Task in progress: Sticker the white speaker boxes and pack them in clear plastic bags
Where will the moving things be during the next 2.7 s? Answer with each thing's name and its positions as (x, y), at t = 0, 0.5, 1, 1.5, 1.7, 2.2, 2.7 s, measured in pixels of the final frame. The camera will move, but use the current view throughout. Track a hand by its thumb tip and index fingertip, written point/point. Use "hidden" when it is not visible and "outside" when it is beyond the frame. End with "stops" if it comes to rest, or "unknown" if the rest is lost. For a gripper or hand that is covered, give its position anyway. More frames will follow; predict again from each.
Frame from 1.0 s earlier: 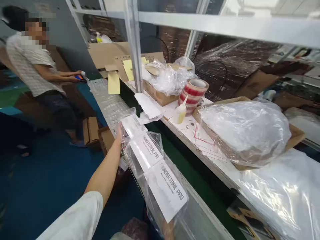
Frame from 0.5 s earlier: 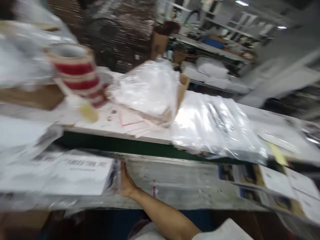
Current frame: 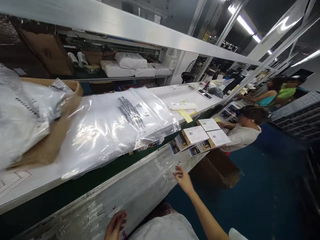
white speaker box with barcode: (195, 135) (190, 137) (168, 168) (178, 166) stops
clear plastic bag: hidden hidden (134, 116) (199, 141) (218, 156) (239, 169) (224, 165)
left hand: (130, 199)/(131, 202) (186, 134)/(183, 137) (102, 124)/(102, 126) (204, 163)/(207, 169) (215, 183)/(222, 193) (218, 165)/(202, 160) (189, 172)/(181, 178)
right hand: (176, 174)/(172, 166) (194, 144)/(185, 129) (179, 180)/(156, 162) (200, 146)/(184, 144) (206, 160)/(200, 162) (209, 143)/(214, 144) (214, 149)/(211, 149)

